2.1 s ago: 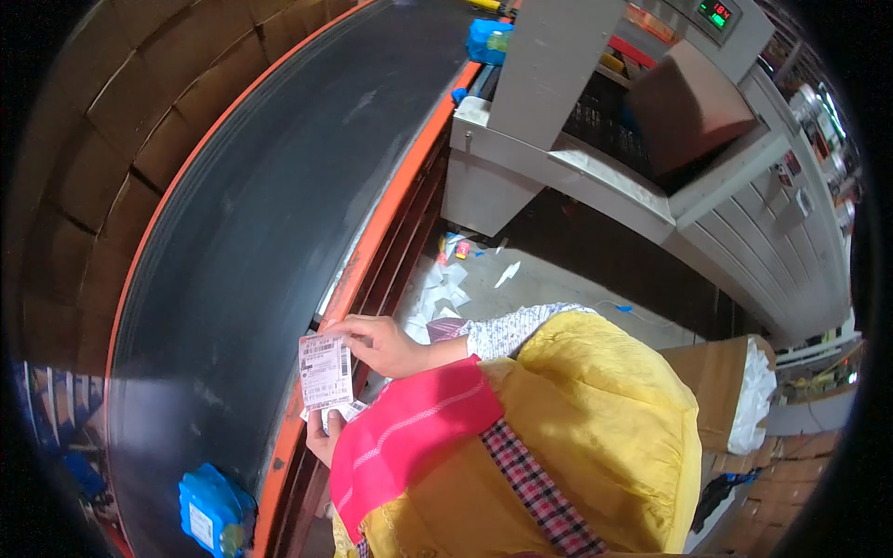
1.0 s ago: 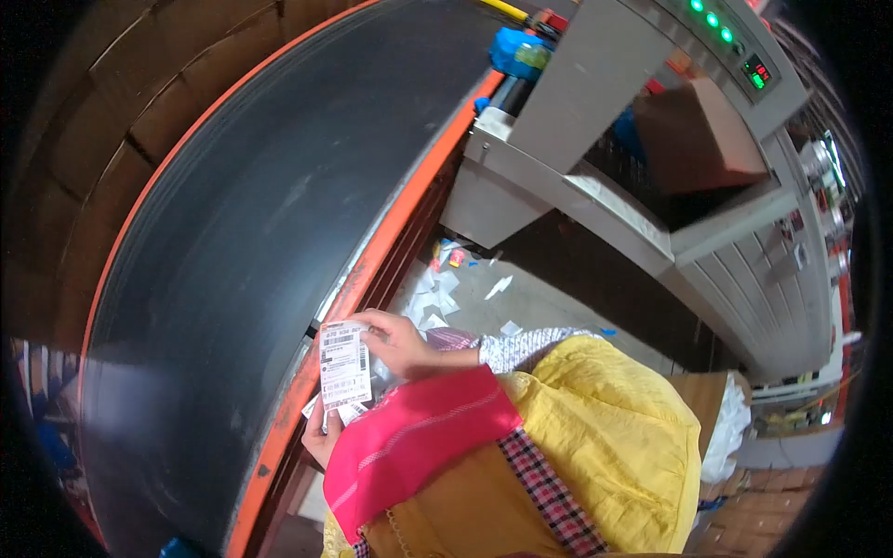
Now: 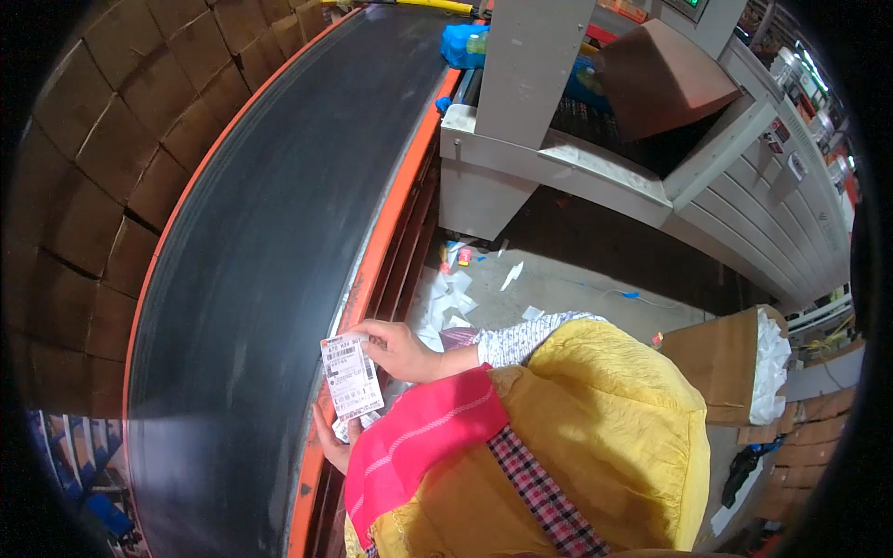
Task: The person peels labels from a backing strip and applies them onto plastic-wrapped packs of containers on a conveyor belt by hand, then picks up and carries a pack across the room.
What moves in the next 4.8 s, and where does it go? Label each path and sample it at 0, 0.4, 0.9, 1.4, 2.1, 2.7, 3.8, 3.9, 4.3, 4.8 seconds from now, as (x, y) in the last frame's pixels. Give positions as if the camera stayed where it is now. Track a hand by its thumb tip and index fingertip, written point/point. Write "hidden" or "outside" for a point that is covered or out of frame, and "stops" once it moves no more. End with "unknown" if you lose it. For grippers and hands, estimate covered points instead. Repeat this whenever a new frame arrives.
white printed shipping label: (352, 375) (351, 375) (329, 307) (359, 373) (348, 425) (317, 451) (340, 378) (349, 392) (356, 389) (374, 337)
white label backing strip: (356, 423) (357, 425) (368, 389) (385, 392) (375, 416) (362, 438) (338, 492) stops
left hand: (351, 418)/(318, 401) (353, 418)/(327, 398) (363, 386)/(353, 375) (373, 379)/(369, 375) (364, 400)/(365, 395) (346, 424)/(339, 409) (319, 504)/(321, 504) (314, 507)/(318, 508) (312, 501)/(316, 498) (310, 501)/(313, 502)
right hand: (365, 344)/(350, 334) (366, 344)/(351, 332) (374, 363)/(355, 311) (404, 400)/(383, 370) (391, 440)/(366, 420) (365, 446)/(330, 445) (343, 363)/(332, 345) (344, 370)/(331, 356) (349, 360)/(345, 348) (375, 306)/(374, 299)

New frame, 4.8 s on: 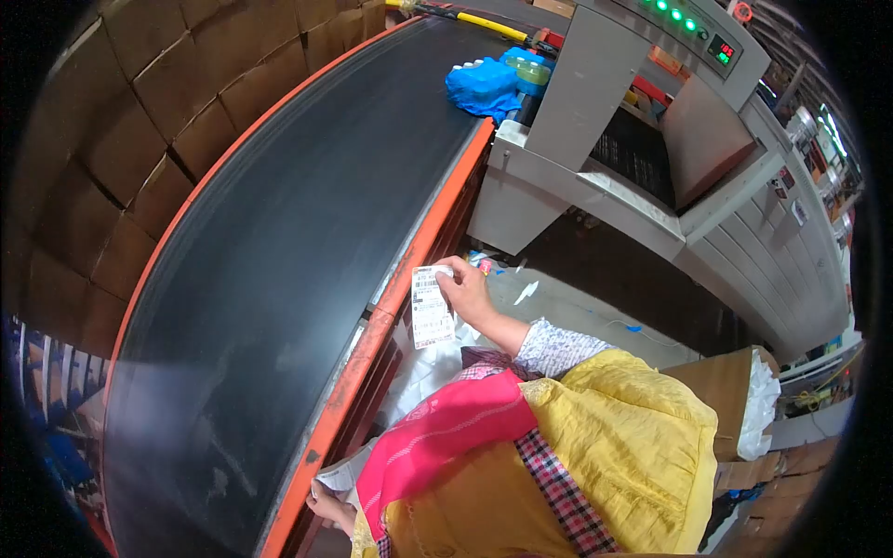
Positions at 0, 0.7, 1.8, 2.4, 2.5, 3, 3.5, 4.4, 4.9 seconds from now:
white printed shipping label: (431, 304) (451, 277) (503, 117) (499, 189) (500, 210) (577, 325) (624, 409) (526, 252) (484, 92)
blue plastic-wrapped bottle pack: (481, 88) (481, 88) (427, 150) (411, 196) (415, 209) (550, 291) (620, 339) (620, 339) hidden
left hand: (311, 480)/(311, 482) (320, 490)/(321, 485) (389, 116)/(385, 123) (370, 169)/(385, 173) (375, 181)/(389, 185) (513, 245)/(524, 254) (595, 285)/(592, 277) (426, 214)/(425, 210) (399, 204)/(399, 203)
right hand: (438, 274)/(436, 269) (463, 250)/(461, 246) (501, 90)/(479, 104) (494, 155)/(477, 159) (493, 170)/(478, 175) (616, 285)/(601, 286) (636, 383)/(619, 392) (535, 218)/(521, 223) (500, 76)/(513, 84)

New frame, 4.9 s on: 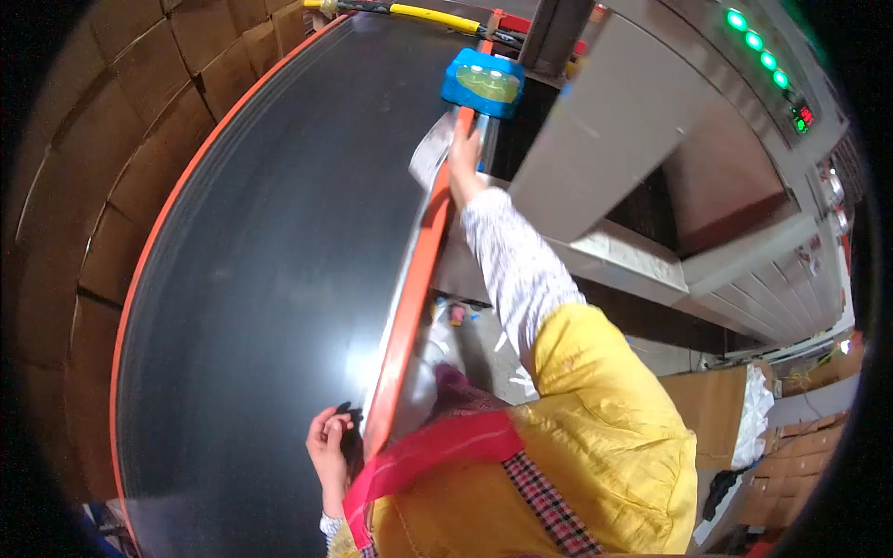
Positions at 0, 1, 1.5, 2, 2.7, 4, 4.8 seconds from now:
white printed shipping label: (433, 149) (316, 157) (431, 105) (417, 113) (392, 149) (650, 391) hidden
blue plastic-wrapped bottle pack: (483, 82) (483, 82) (421, 109) (408, 129) (382, 181) (640, 405) hidden
left hand: (337, 421)/(336, 411) (281, 226)/(281, 224) (286, 282)/(287, 280) (272, 322)/(272, 317) (277, 468)/(273, 458) (524, 509)/(526, 505) (655, 462)/(654, 461)
right hand: (458, 122)/(478, 127) (310, 134)/(310, 137) (425, 78)/(431, 63) (392, 120)/(388, 100) (343, 184)/(366, 153) (661, 473)/(657, 469) (691, 489)/(691, 490)

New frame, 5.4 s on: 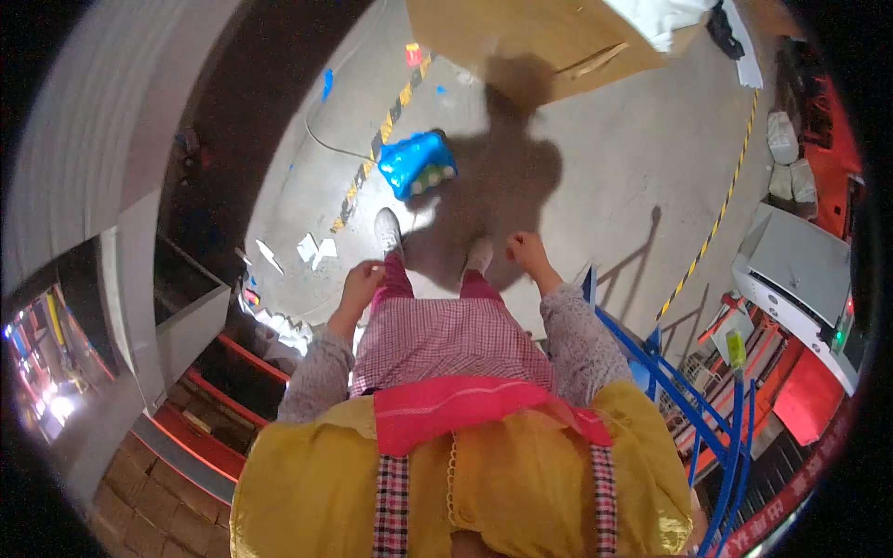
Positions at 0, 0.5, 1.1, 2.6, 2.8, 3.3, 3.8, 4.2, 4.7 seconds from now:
blue plastic-wrapped bottle pack: (417, 165) (416, 170) (375, 198) (809, 139) (814, 132) (819, 98) hidden hidden hidden
left hand: (382, 269)/(384, 265) (392, 190)/(380, 182) (344, 182)/(361, 181) unknown
right hand: (508, 238)/(509, 245) (443, 155)/(450, 147) (386, 171)/(398, 165) (849, 181)/(842, 170) unknown

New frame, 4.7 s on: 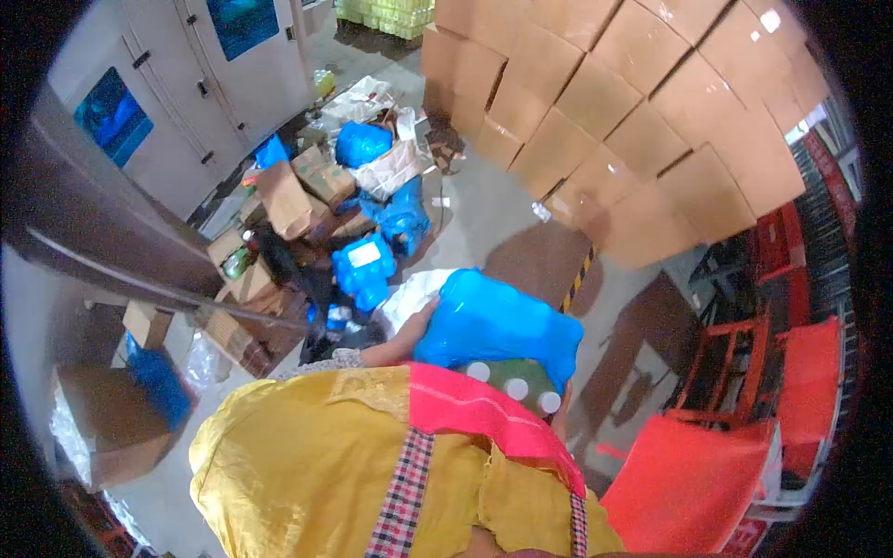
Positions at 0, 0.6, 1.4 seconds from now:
blue plastic-wrapped bottle pack: (498, 339) (526, 107) (463, 51)
left hand: (433, 296)/(447, 306) (483, 80)/(493, 92) (432, 52)/(436, 59)
right hand: (567, 375)/(549, 364) (573, 114)/(556, 121) (487, 39)/(479, 46)

